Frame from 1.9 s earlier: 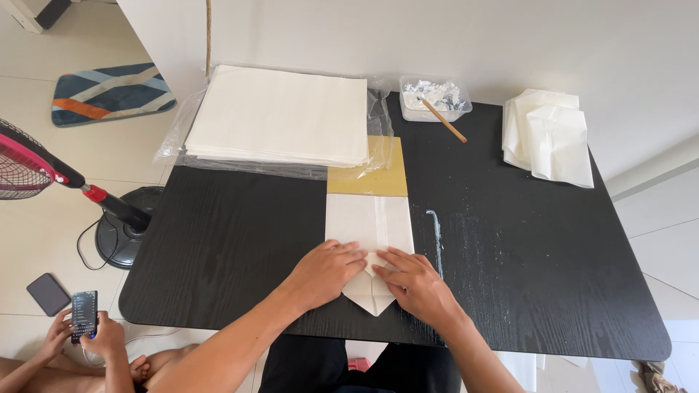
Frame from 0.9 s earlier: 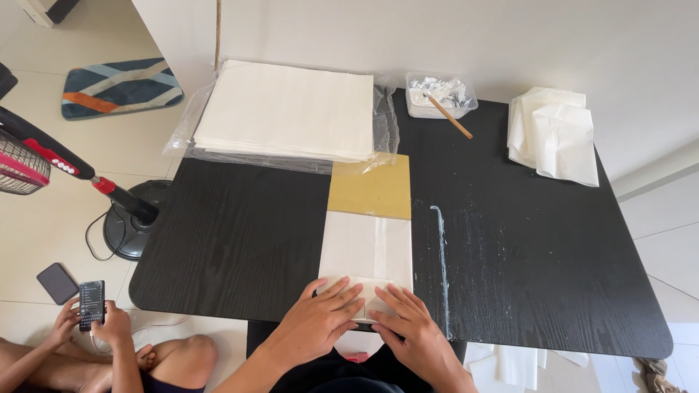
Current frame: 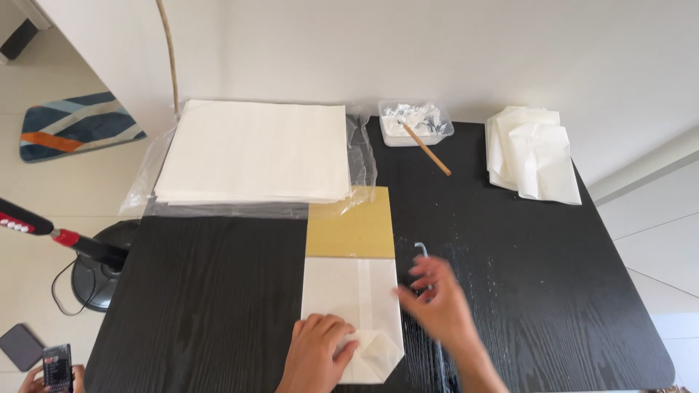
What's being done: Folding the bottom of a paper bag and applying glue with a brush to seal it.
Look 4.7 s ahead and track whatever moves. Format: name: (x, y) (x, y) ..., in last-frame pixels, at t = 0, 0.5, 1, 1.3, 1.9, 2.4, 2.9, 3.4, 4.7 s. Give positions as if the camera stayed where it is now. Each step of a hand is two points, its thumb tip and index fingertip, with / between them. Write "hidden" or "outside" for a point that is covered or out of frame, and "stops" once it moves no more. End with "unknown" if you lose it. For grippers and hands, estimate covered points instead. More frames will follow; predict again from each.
wooden glue brush: (425, 148) (444, 131) (487, 129) (504, 172) (472, 321) (473, 342) (450, 345) (459, 339) (456, 335)
right hand: (394, 291)/(414, 262) (446, 135)/(443, 129) (518, 127)/(504, 133) (553, 168)/(528, 172) (512, 299)/(491, 308) (481, 326)/(470, 326) (447, 337)/(440, 342) (456, 336)/(447, 339) (453, 332)/(446, 335)

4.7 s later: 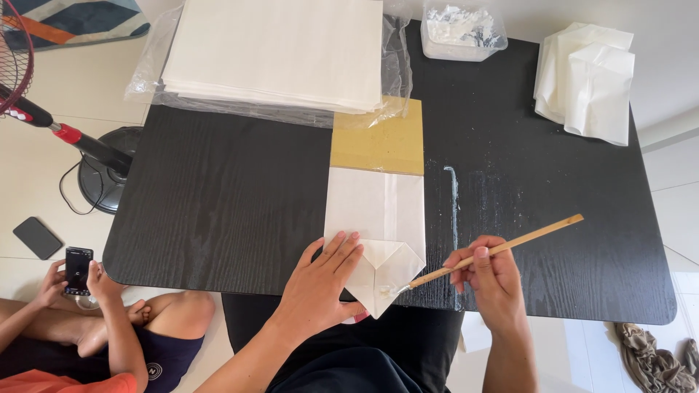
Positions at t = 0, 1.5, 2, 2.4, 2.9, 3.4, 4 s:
wooden glue brush: (486, 252) (485, 260) (488, 246) (493, 265) (495, 269) (506, 274) (480, 268)
right hand: (480, 251)/(471, 254) (461, 264)/(461, 265) (462, 251)/(462, 251) (469, 266)/(468, 267) (472, 269)/(467, 268) (483, 274)/(482, 277) (458, 269)/(458, 273)

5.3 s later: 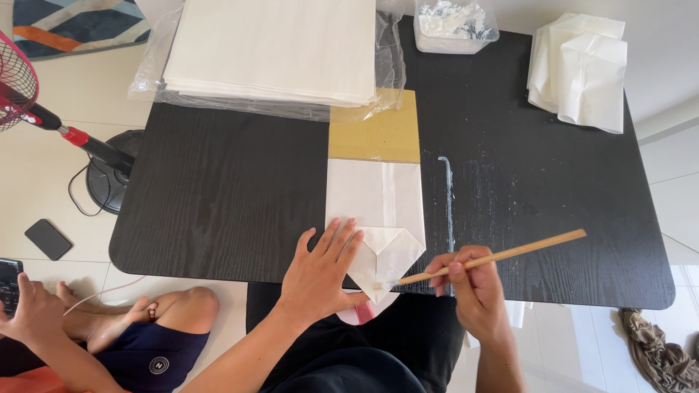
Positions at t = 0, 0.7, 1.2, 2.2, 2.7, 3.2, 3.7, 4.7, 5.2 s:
wooden glue brush: (482, 260) (496, 275) (489, 306) (497, 328) (529, 339) (508, 330) (491, 306) (502, 317) (475, 294)
right hand: (455, 265)/(455, 268) (471, 276)/(471, 279) (459, 300)/(461, 304) (459, 318)/(456, 320) (493, 326)/(488, 324) (485, 324)/(480, 327) (460, 298)/(458, 298) (480, 312)/(474, 313) (447, 290)/(443, 290)

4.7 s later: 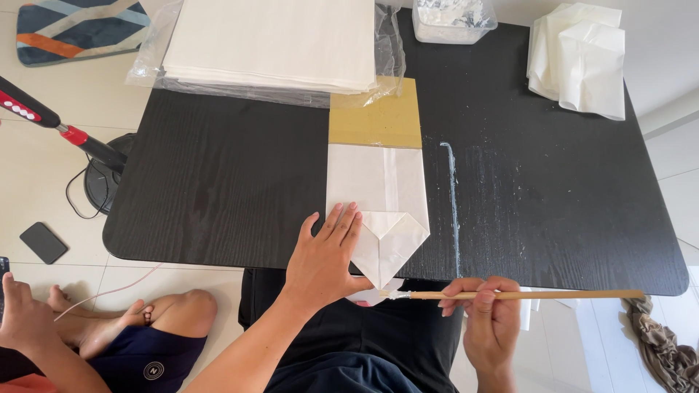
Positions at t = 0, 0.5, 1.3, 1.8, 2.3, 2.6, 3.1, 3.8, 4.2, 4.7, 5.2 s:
wooden glue brush: (511, 295) (482, 271) (504, 247) (492, 226) (507, 237) (497, 231) (481, 235) (509, 250) (515, 253) (495, 251) (499, 255)
left hand: (378, 277)/(359, 213) (376, 281)/(358, 214) (375, 284)/(369, 220) (375, 284)/(372, 223) (375, 285)/(371, 223) (374, 286)/(371, 223) (376, 284)/(361, 214) (374, 285)/(360, 213) (375, 286)/(360, 213) (376, 281)/(359, 209) (378, 280)/(367, 219)
right hand: (488, 291)/(481, 293) (452, 267)/(449, 268) (483, 247)/(480, 247) (476, 222)/(473, 227) (481, 237)/(478, 239) (473, 230)/(470, 233) (458, 231)/(454, 235) (485, 246)/(478, 246) (488, 246)/(483, 248) (460, 243)/(458, 251) (466, 247)/(463, 254)

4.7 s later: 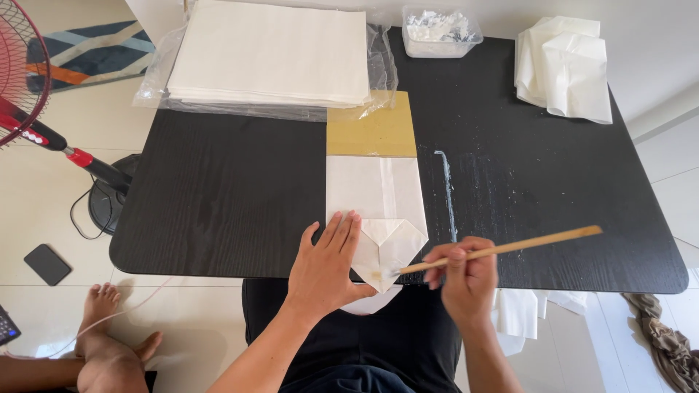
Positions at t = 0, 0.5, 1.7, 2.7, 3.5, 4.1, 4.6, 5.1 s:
white paper bag: (376, 214) (377, 215) (377, 214) (379, 217) (378, 208) (378, 209) (378, 213) (377, 236)
yellow cardboard template: (370, 127) (370, 127) (370, 127) (370, 127) (370, 127) (370, 127) (370, 127) (374, 147)
wooden glue brush: (491, 251) (495, 255) (512, 274) (487, 43) (463, 44) stops
left hand: (378, 289)/(359, 218) (380, 288)/(367, 227) (377, 288)/(370, 228) (375, 272)/(365, 228) (390, 267)/(364, 219) (388, 265)/(363, 216) (374, 242)/(368, 224) (379, 305)/(371, 278)
right hand: (457, 246)/(457, 254) (464, 249)/(461, 256) (485, 271)/(480, 274) (472, 37)/(469, 30) (467, 114)/(479, 89) (395, 263)/(406, 221) (385, 249)/(398, 224) (384, 295)/(389, 276)

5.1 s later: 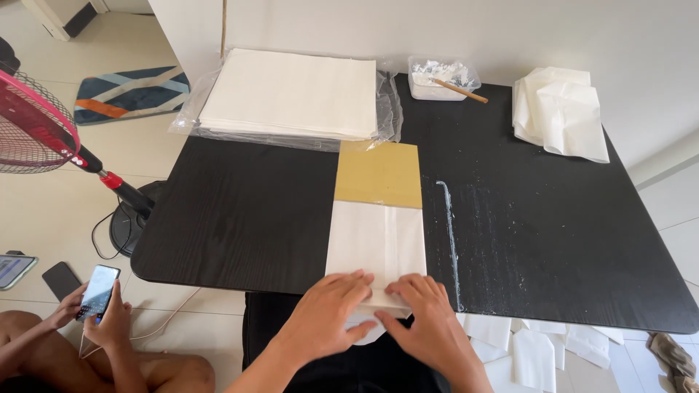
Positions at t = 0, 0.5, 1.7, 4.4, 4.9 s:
white paper bag: (377, 257) (364, 272) (367, 270) hidden hidden
yellow cardboard template: (378, 177) (358, 188) (364, 199) (368, 271) (391, 274)
left hand: (376, 323)/(370, 296) (363, 309)/(355, 265) (390, 174)/(362, 154) unknown
right hand: (382, 314)/(388, 296) (388, 306)/(393, 276) (381, 304)/(390, 279) (395, 249)/(423, 230) (446, 247)/(448, 262)

